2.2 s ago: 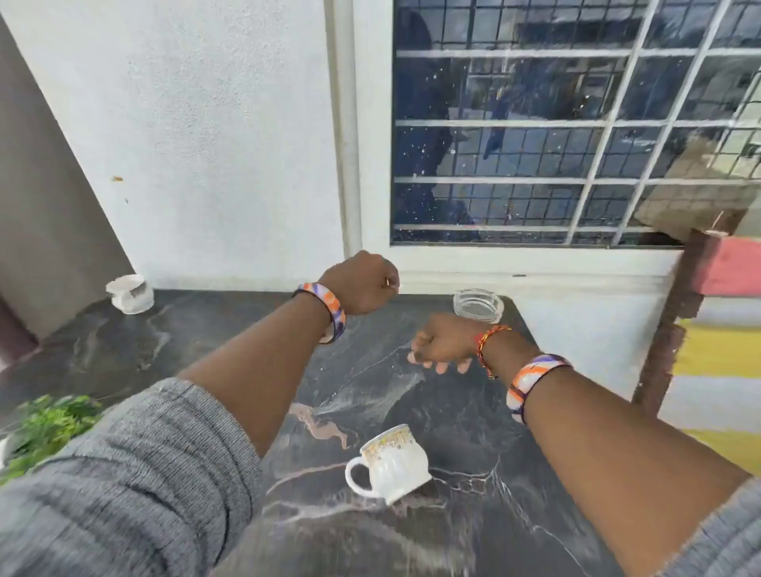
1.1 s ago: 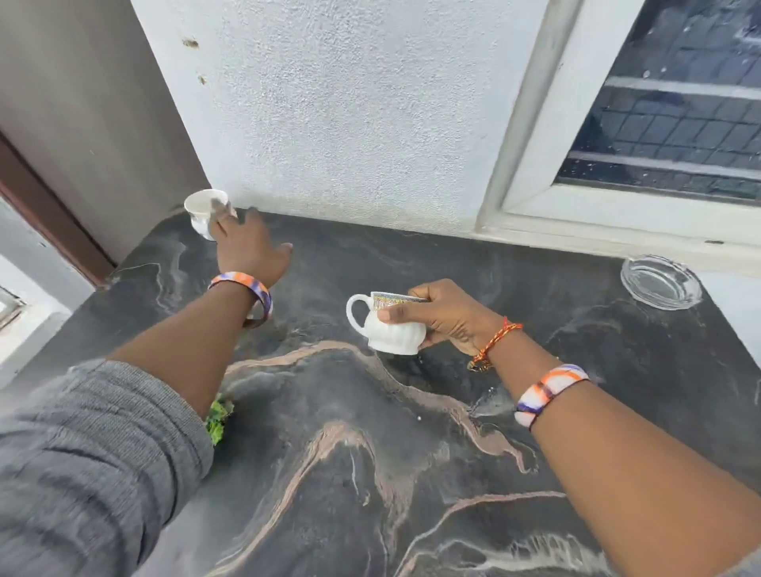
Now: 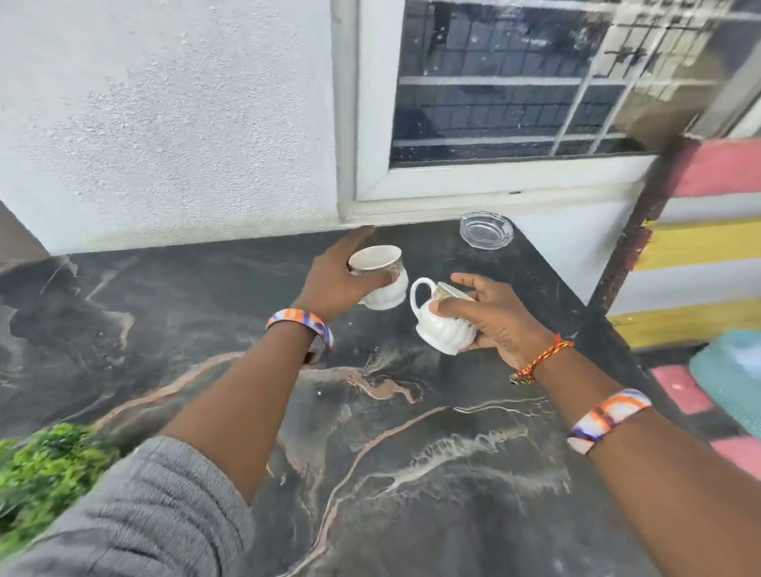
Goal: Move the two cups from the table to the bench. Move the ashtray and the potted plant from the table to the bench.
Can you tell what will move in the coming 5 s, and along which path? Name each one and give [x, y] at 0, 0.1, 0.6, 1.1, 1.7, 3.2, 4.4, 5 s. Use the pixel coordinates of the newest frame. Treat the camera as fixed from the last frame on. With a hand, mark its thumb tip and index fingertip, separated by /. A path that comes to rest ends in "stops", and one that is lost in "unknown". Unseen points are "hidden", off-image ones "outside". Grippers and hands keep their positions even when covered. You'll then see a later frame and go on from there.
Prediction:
white cup with gold trim: [448, 320] [528, 343] outside outside outside outside stops
white cup with gold trim: [379, 277] [462, 298] outside outside outside outside outside outside
left hand: [397, 274]/[380, 232] [490, 299]/[458, 249] outside outside outside outside outside [547, 256]/[567, 258]
right hand: [429, 305]/[445, 277] [511, 330]/[515, 306] outside outside outside outside outside [540, 249]/[530, 255]

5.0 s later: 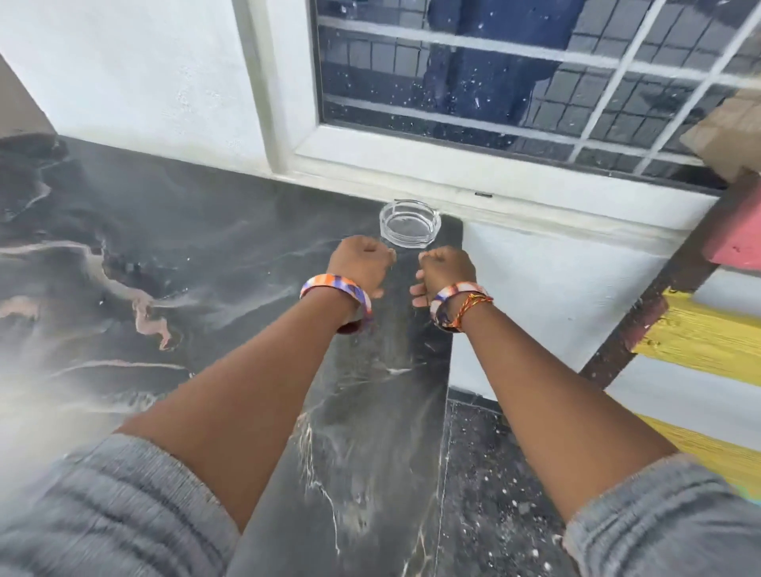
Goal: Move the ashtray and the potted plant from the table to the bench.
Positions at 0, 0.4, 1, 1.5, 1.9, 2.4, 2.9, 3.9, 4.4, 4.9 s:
clear glass ashtray: [409, 224] [386, 229] [124, 250] [36, 268] [73, 271] [152, 282] [327, 396] outside outside outside
small green plant in white pot: hidden hidden outside outside outside outside [151, 271] outside outside outside
left hand: [391, 256]/[391, 261] [350, 220]/[349, 223] [71, 188]/[85, 231] outside outside outside [201, 291]/[191, 289] outside outside outside
right hand: [421, 253]/[416, 260] [396, 224]/[411, 230] [115, 232]/[117, 252] [17, 248]/[24, 261] [65, 264]/[59, 264] [134, 276]/[142, 272] [341, 399]/[321, 396] outside outside outside

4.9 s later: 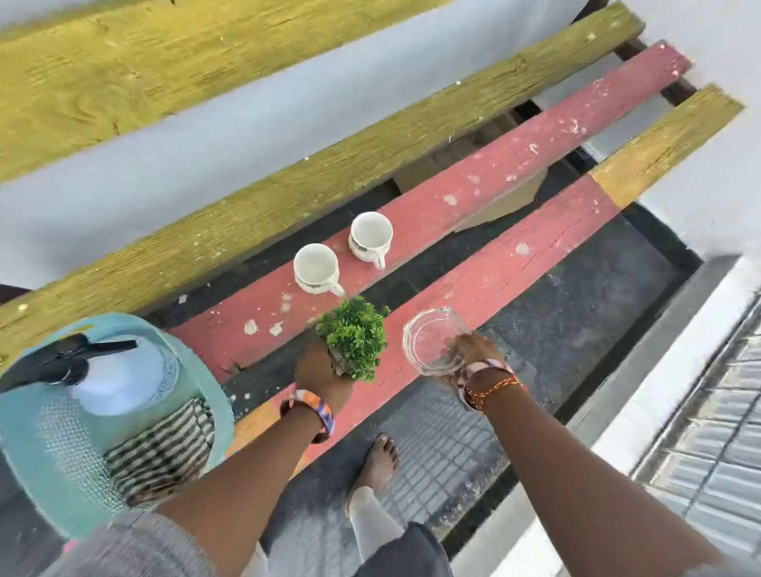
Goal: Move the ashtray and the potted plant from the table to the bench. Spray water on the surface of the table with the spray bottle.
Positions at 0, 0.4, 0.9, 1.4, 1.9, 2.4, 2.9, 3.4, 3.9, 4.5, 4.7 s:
small green plant in white pot: [351, 340] [367, 364] stops
white spray bottle with black trigger: [109, 374] [109, 374] [109, 374] [109, 374] [106, 371] [36, 392] outside hidden hidden hidden hidden
left hand: [354, 367]/[337, 347] [361, 382]/[351, 358] [338, 411]/[319, 364] [110, 425]/[133, 396] outside outside outside unknown
right hand: [451, 346]/[444, 336] [460, 341]/[455, 322] [469, 324]/[472, 309] [199, 371]/[225, 306] [45, 355]/[149, 318] outside unknown

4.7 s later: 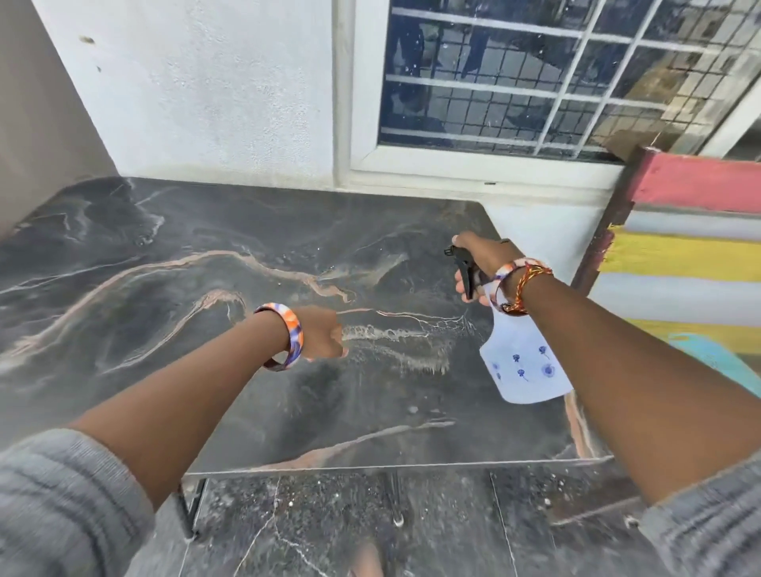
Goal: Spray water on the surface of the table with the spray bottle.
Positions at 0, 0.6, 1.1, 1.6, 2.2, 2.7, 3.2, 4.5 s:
white spray bottle with black trigger: [517, 339] [557, 563] [279, 528] [151, 391] [295, 298] [389, 423] outside outside
left hand: [344, 346]/[325, 354] [326, 424]/[300, 428] [106, 421]/[55, 437] outside [67, 321]/[63, 321] [194, 336]/[178, 337] [361, 404]/[334, 389] outside
right hand: [452, 242]/[454, 264] [514, 393]/[507, 419] [188, 361]/[196, 423] [35, 274]/[72, 291] [257, 187]/[255, 208] [350, 270]/[346, 303] [551, 419]/[533, 453] outside

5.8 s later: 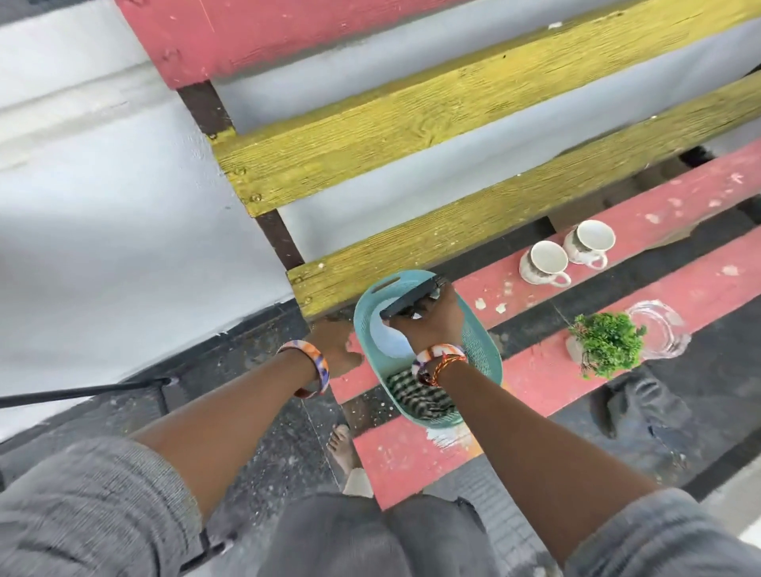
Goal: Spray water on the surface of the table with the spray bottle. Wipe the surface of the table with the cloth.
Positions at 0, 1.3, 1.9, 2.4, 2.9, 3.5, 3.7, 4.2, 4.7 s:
white spray bottle with black trigger: [395, 326] [413, 300] stops
checkered cloth: [419, 395] [400, 390] [142, 545] outside hidden outside outside outside outside
right hand: [384, 315]/[422, 289] [381, 333]/[387, 355] [54, 470]/[85, 486] outside unknown

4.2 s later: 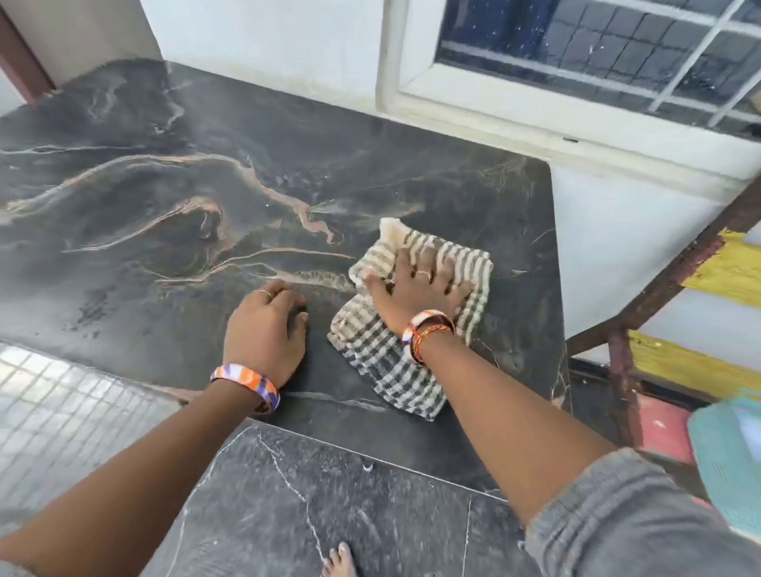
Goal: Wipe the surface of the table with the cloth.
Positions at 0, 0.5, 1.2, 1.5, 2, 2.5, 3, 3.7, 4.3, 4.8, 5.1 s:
checkered cloth: [410, 315] [461, 414] [306, 397] [334, 413] [460, 473] [366, 416] [504, 380] [518, 217] [413, 151] [506, 191] [424, 158]
left hand: [297, 317]/[296, 308] [300, 329]/[281, 299] [276, 304]/[272, 292] [321, 304]/[331, 290] [289, 296]/[302, 291] [334, 289]/[344, 288] [389, 237]/[395, 236] [382, 146]/[377, 147] [383, 146]/[374, 146] [387, 140]/[376, 153] [343, 129]/[349, 134]
right hand: [369, 275]/[404, 246] [430, 363]/[438, 321] [258, 378]/[286, 328] [314, 382]/[349, 343] [457, 445]/[509, 450] [377, 360]/[416, 335] [537, 319]/[571, 320] [520, 181]/[541, 175] [384, 131]/[384, 116] [507, 167]/[525, 161] [410, 138]/[425, 127]

